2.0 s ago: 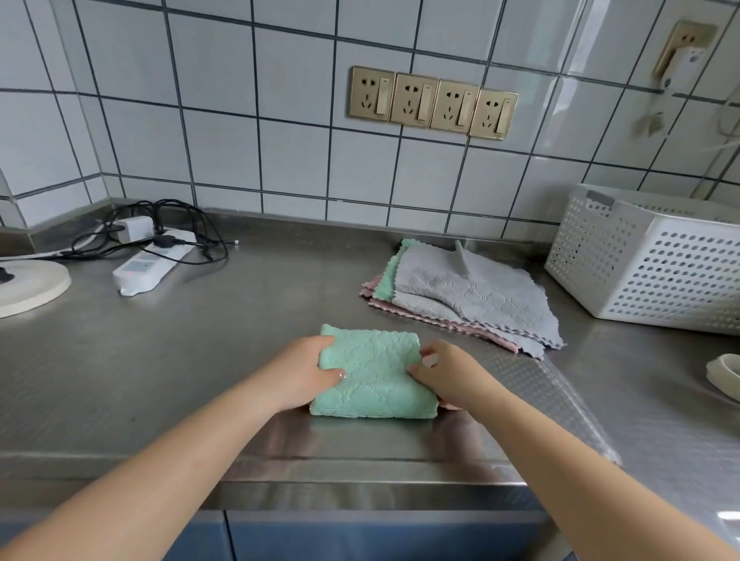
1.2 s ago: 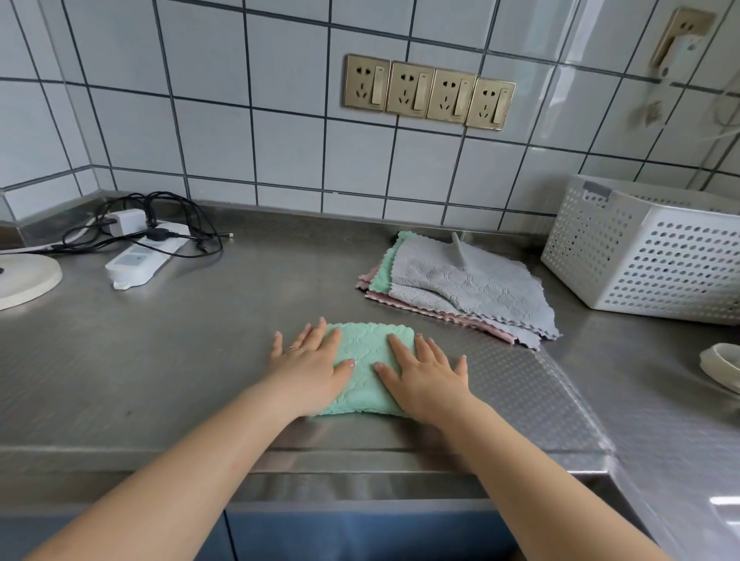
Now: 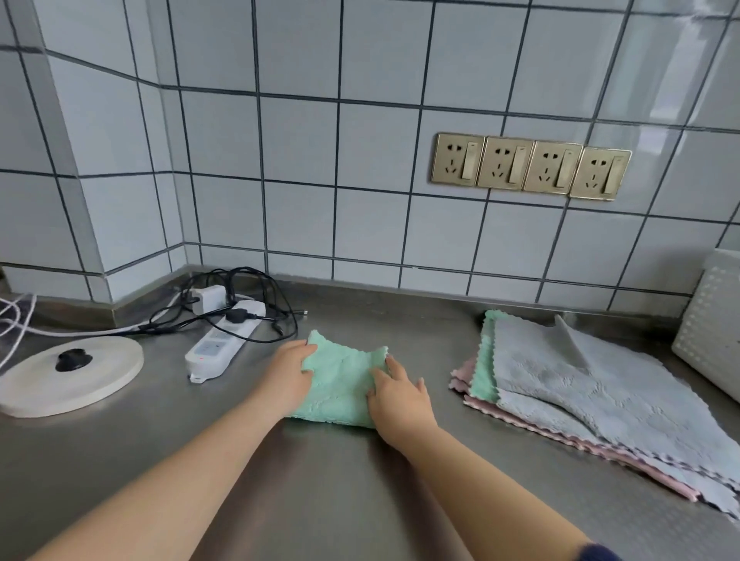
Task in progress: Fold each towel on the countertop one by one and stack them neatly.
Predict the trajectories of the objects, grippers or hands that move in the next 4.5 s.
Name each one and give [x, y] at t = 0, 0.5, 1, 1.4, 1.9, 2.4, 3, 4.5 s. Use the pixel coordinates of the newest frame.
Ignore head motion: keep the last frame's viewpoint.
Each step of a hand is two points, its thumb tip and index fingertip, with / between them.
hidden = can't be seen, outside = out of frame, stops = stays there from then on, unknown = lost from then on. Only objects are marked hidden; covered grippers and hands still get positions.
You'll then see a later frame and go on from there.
purple and gray towel: [601, 387] [601, 387] [601, 387] [594, 382] [600, 378] [597, 371] [608, 376] outside
left hand: [302, 369]/[310, 343] [336, 383]/[333, 357] [449, 383]/[440, 375] [566, 408]/[566, 392] [605, 407]/[573, 397] [605, 406]/[579, 391] [585, 387]/[580, 379] [461, 506]/[441, 504]
right hand: [372, 389]/[372, 375] [361, 391]/[359, 367] [506, 399]/[486, 387] [619, 443]/[609, 418] [622, 428]/[621, 432] [643, 407]/[645, 424] [649, 419]/[630, 414] [713, 542]/[731, 547]

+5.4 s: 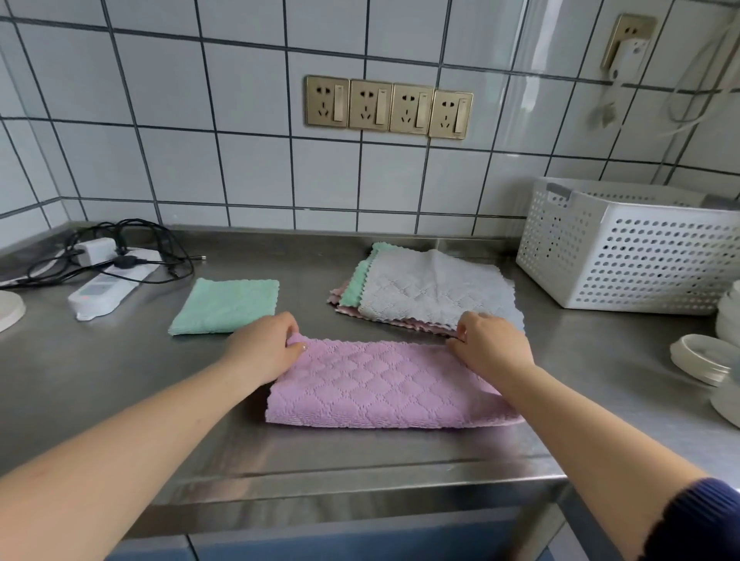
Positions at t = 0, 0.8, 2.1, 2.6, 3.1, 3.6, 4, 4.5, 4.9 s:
purple and gray towel: [391, 384] [387, 388] [404, 384] [398, 382] [396, 384] [387, 374] [387, 378] [384, 435] [358, 443]
left hand: [304, 338]/[295, 335] [353, 377]/[337, 340] [351, 373]/[332, 339] [350, 373]/[329, 339] [351, 372]/[340, 336] [384, 435]/[400, 433] [367, 456]/[387, 448] [304, 421]/[317, 432] [292, 438]/[329, 427]
right hand: [451, 335]/[462, 331] [408, 381]/[422, 345] [475, 322]/[481, 334] [485, 329]/[492, 331] [463, 342]/[468, 320] [427, 377]/[423, 373] [421, 389]/[417, 384] [409, 396]/[407, 391] [425, 448]/[397, 433]

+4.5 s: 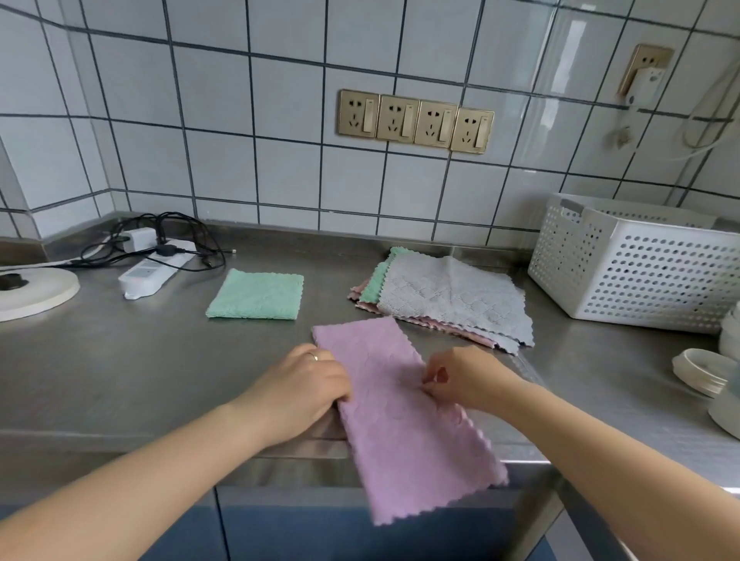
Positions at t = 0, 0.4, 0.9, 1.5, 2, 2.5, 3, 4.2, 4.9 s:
purple and gray towel: [399, 416] [376, 420] [380, 415] [394, 392] [393, 383] [388, 381] [386, 380] [259, 282] [259, 290]
left hand: [329, 396]/[340, 408] [319, 409]/[351, 404] [295, 478]/[347, 442] [361, 362]/[368, 313] [363, 349]/[368, 347] [377, 373]/[383, 343] [366, 360]/[371, 334] [242, 274]/[247, 255] [253, 282]/[262, 269]
right hand: [423, 384]/[421, 381] [437, 427]/[412, 413] [424, 431]/[414, 435] [423, 374]/[432, 349] [425, 347]/[437, 357] [391, 379]/[389, 353] [407, 388]/[424, 358] [277, 280]/[287, 270] [259, 280]/[260, 275]

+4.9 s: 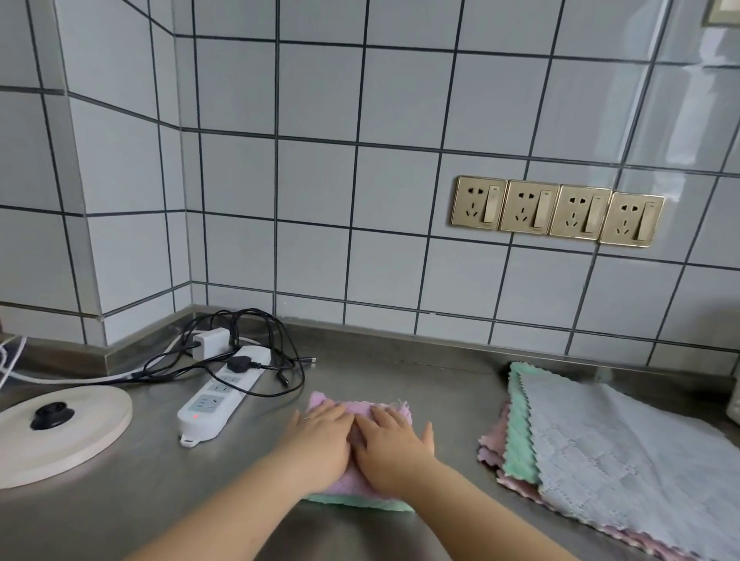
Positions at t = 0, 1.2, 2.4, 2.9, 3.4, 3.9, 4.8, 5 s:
purple and gray towel: [636, 457] [647, 460] [637, 434] [668, 536] outside outside outside outside
left hand: [345, 426]/[354, 400] [610, 503]/[607, 480] [543, 439]/[574, 441] outside outside outside/[493, 542] outside outside/[563, 558]
right hand: [354, 425]/[352, 410] [688, 533]/[669, 510] outside outside outside outside outside outside

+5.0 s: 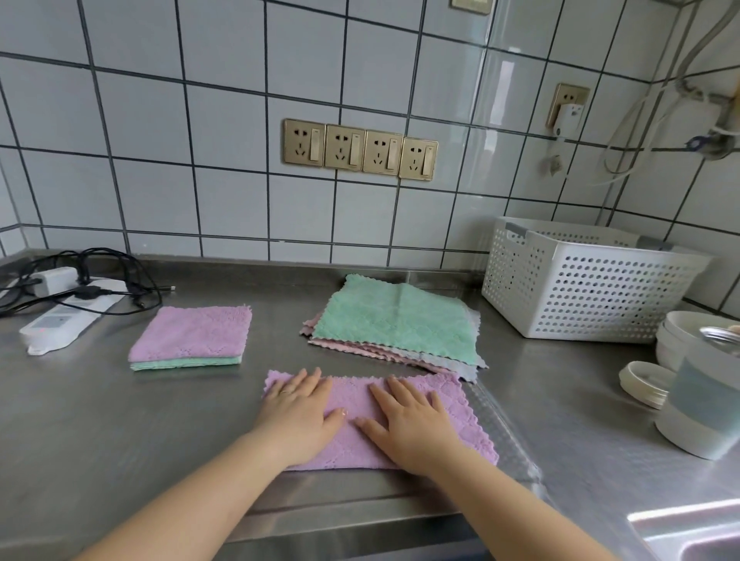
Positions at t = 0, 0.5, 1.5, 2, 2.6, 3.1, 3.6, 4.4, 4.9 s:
purple and gray towel: [364, 420] [360, 422] [348, 496] [321, 494] [319, 430] [323, 419] [325, 417] [320, 419] [312, 421]
left hand: [342, 402]/[329, 366] [309, 402]/[291, 369] [263, 470]/[272, 476] [247, 509]/[300, 468] [276, 436]/[237, 473] [285, 409]/[295, 389] [278, 416]/[279, 419] [305, 423]/[290, 383] [293, 403]/[298, 363]
right hand: [360, 418]/[371, 376] [401, 408]/[420, 377] [292, 479]/[316, 494] [369, 478]/[340, 460] [367, 432]/[387, 463] [354, 401]/[365, 386] [362, 404]/[366, 369] [327, 423]/[349, 385] [338, 414]/[347, 385]

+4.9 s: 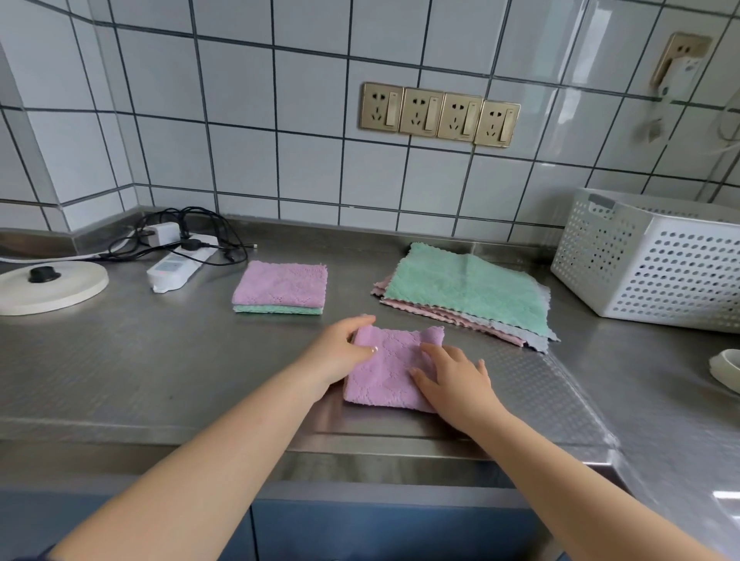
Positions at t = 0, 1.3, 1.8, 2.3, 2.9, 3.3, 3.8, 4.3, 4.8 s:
purple and gray towel: [391, 368] [280, 277] stops
green and pink towel: [468, 287] [468, 287] [468, 287] [468, 287] [468, 287] [467, 281] [466, 279] [475, 277] [446, 394]
left hand: [374, 351]/[377, 316] [255, 264]/[257, 252] [275, 274]/[280, 261] [267, 273]/[268, 259] [408, 295]/[412, 287] [440, 294]/[435, 299] [419, 291]/[423, 294] [402, 270]/[417, 268] [377, 383]/[383, 389]
right hand: [413, 365]/[420, 342] [302, 270]/[303, 267] [281, 274]/[276, 264] [292, 275]/[308, 268] [461, 306]/[459, 295] [480, 309]/[480, 313] [496, 309]/[490, 314] [530, 301]/[521, 296] [521, 411]/[556, 420]

